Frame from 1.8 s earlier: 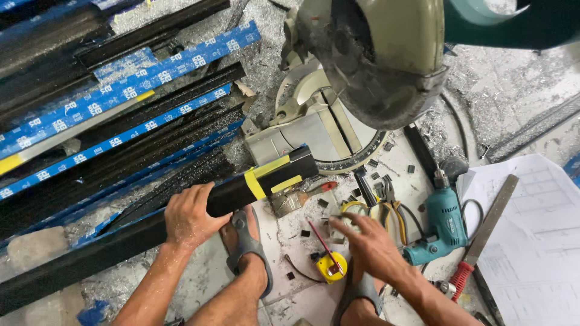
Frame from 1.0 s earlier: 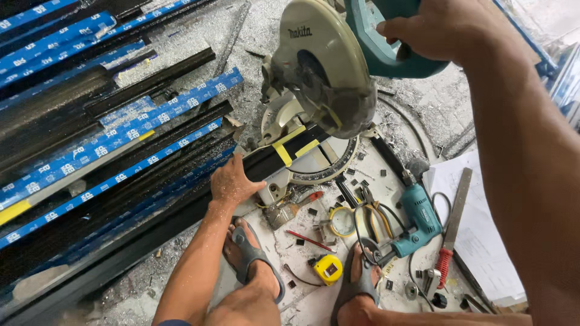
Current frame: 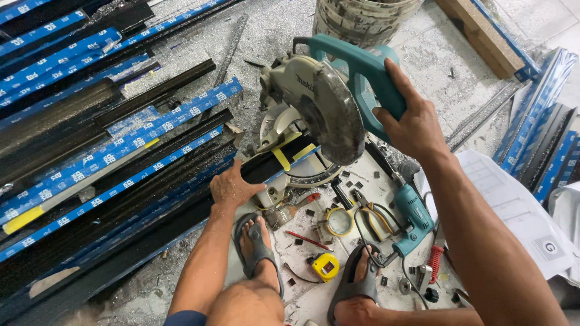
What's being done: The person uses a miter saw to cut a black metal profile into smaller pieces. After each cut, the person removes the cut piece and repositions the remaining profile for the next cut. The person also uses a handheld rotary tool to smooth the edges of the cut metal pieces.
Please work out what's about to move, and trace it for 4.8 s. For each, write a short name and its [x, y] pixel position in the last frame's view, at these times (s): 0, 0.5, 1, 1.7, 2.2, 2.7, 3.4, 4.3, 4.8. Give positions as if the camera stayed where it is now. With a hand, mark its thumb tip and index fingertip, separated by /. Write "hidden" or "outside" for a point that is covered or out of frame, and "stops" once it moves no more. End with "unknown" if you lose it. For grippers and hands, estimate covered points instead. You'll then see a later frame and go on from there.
right hand: [377, 111]/[388, 59] [379, 119]/[390, 71] [378, 119]/[390, 72] [380, 122]/[391, 77] stops

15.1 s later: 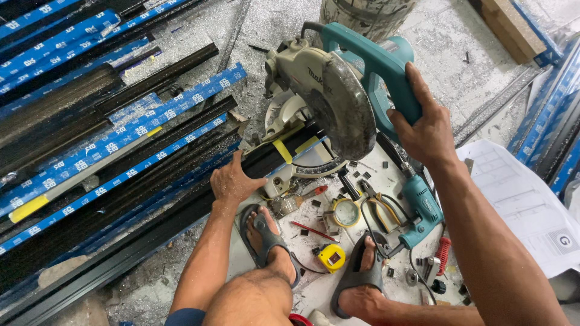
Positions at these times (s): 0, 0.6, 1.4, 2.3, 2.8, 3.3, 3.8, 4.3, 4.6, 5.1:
left hand: [268, 175]/[240, 154] [269, 176]/[241, 154] [271, 175]/[243, 153] [272, 175]/[243, 151] [272, 174]/[243, 151] [273, 174]/[244, 151] [273, 173]/[244, 150] [273, 175]/[243, 152] [262, 183]/[232, 159] [255, 188]/[236, 164]

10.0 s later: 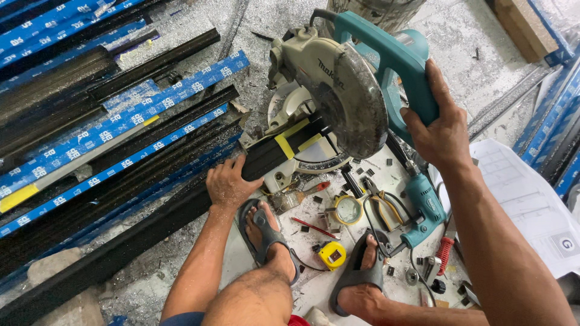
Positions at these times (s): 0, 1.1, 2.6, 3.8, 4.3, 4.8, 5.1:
left hand: [262, 179]/[243, 155] [267, 177]/[243, 152] [273, 174]/[241, 137] [272, 175]/[240, 138] [245, 197]/[216, 164] [232, 204]/[206, 176] [228, 207]/[204, 183]
right hand: [406, 114]/[431, 61] [406, 113]/[431, 62] [407, 113]/[431, 62] [411, 88]/[435, 27] unknown

